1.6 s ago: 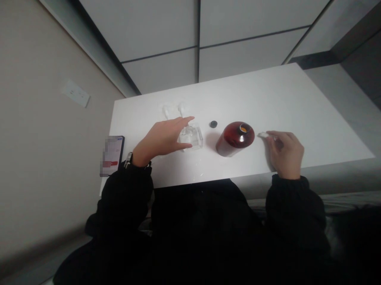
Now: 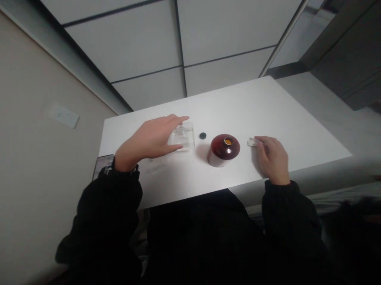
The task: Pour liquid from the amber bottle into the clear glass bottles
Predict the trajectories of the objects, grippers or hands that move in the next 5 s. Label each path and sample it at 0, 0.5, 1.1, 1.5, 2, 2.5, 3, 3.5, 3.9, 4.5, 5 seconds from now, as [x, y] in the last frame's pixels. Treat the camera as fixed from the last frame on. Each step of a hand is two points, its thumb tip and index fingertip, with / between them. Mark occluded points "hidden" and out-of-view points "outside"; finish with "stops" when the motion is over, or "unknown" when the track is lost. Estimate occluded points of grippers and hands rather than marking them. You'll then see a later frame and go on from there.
amber bottle: [223, 150] [223, 150] [223, 150] [223, 154] [201, 170] [188, 170] [188, 169] [188, 169] stops
clear square glass bottle: hidden hidden [153, 164] [157, 166] [154, 175] [155, 173] [154, 169] stops
clear square glass bottle: [182, 136] [187, 147] stops
left hand: [182, 144]/[187, 119] [185, 155]/[192, 131] [166, 179]/[138, 154] [164, 174]/[149, 160] [163, 188]/[139, 159] [160, 187]/[139, 160] [159, 182]/[144, 151] [158, 183]/[149, 149] [156, 183]/[151, 148] [154, 181]/[156, 149] [154, 181]/[161, 152]
right hand: [258, 144]/[252, 139] [261, 142]/[259, 135] [362, 185]/[299, 169] [211, 169]/[229, 144] [191, 186]/[205, 157] [182, 188]/[191, 157] [183, 187]/[192, 153] stops

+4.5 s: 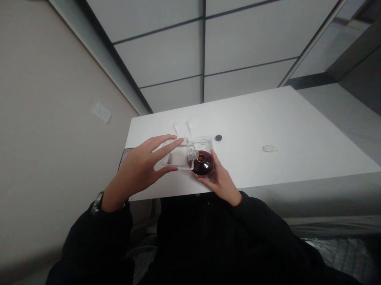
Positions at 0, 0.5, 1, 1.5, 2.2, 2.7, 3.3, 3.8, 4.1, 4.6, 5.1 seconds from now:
left hand: [178, 167]/[183, 140] [179, 166]/[187, 143] [177, 164]/[188, 144] [176, 163]/[190, 145] [176, 161]/[193, 145] [176, 161]/[193, 145] [178, 161]/[194, 146] stops

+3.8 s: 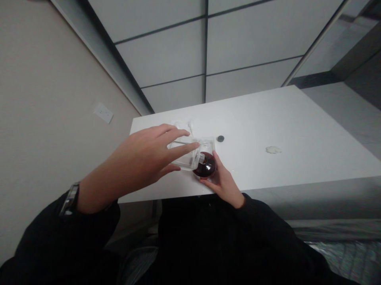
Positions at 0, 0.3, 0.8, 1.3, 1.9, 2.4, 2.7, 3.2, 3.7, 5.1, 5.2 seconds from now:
clear square glass bottle: [183, 154] [184, 155] [186, 153] [186, 154] [188, 154] [189, 153] [190, 153] [191, 154] [194, 153] [205, 151] [205, 151]
left hand: [179, 163]/[197, 148] [179, 163]/[198, 148] [183, 162]/[198, 148] [180, 163]/[198, 149] [184, 163]/[200, 149] [186, 163]/[200, 149] [188, 163]/[199, 150] [188, 164]/[200, 153] [192, 165]/[204, 155] [210, 148]/[205, 146] [210, 145]/[202, 142]

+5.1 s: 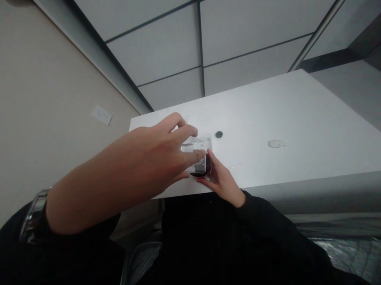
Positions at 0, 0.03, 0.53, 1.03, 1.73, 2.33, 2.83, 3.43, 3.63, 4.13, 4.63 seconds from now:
clear square glass bottle: [192, 154] [192, 154] [184, 155] [171, 161] [170, 167] [171, 158] [173, 156] [175, 157] [175, 157] [178, 156] [180, 155]
left hand: [195, 152]/[194, 148] [194, 149]/[190, 144] [186, 169]/[199, 155] [171, 175]/[159, 146] [165, 182]/[161, 156] [176, 175]/[161, 139] [180, 173]/[165, 132] [183, 175]/[171, 130] [184, 176]/[173, 130] [185, 172]/[177, 129] [187, 171]/[184, 127]

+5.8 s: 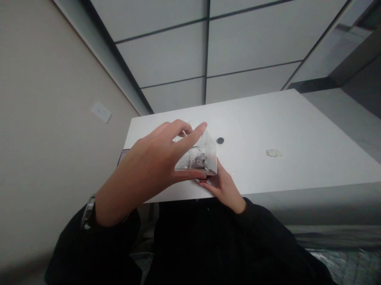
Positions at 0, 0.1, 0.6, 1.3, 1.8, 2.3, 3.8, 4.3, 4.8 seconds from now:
amber bottle: [204, 173] [204, 173] [204, 174] [205, 173] [204, 173] [202, 167] [233, 160] [259, 152] [241, 146]
clear square glass bottle: [196, 153] [197, 152] [200, 153] [203, 152] [200, 152] [174, 159] [163, 161] stops
crumpled white tissue: [273, 153] [273, 153] [273, 153] [273, 153] [273, 153] [273, 153] [273, 153] [257, 161] [240, 171]
left hand: [199, 168]/[206, 127] [200, 168]/[208, 127] [203, 168]/[213, 129] [209, 166]/[218, 130] [207, 168]/[210, 127] [164, 167]/[166, 146] [153, 166]/[165, 154] stops
right hand: [198, 184]/[206, 153] [198, 184]/[206, 153] [197, 184]/[204, 155] [198, 183]/[207, 153] [198, 184]/[208, 152] [198, 183]/[210, 151] [227, 173]/[252, 142] [248, 160]/[263, 141] [254, 155]/[257, 139]

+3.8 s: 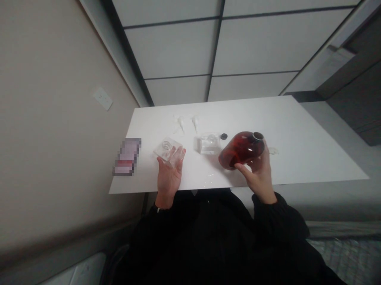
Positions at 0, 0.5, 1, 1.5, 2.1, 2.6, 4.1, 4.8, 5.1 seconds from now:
amber bottle: [241, 150] [263, 146] [246, 141] [246, 141] [246, 141] [246, 141] [246, 141] [228, 158] [217, 158]
clear square glass bottle: [168, 151] [169, 152] [165, 152] [167, 153] [161, 153] [163, 153] [160, 152] [167, 153] [180, 150]
crumpled white tissue: [273, 150] [259, 157] [243, 163] [227, 171] [218, 162] [189, 166] [286, 152] stops
left hand: [158, 155]/[171, 145] [160, 155]/[172, 145] [158, 154]/[170, 144] [160, 155]/[172, 147] [152, 156]/[164, 145] [151, 156]/[163, 146] [148, 155]/[162, 145] [155, 154]/[165, 144] [167, 154]/[171, 140]
right hand: [232, 164]/[257, 137] [251, 154]/[265, 138] [256, 150]/[259, 136] [229, 173]/[224, 169] [226, 175]/[214, 164] [196, 172]/[185, 170] [272, 151]/[271, 145] [220, 169]/[231, 146] [210, 171]/[220, 147]

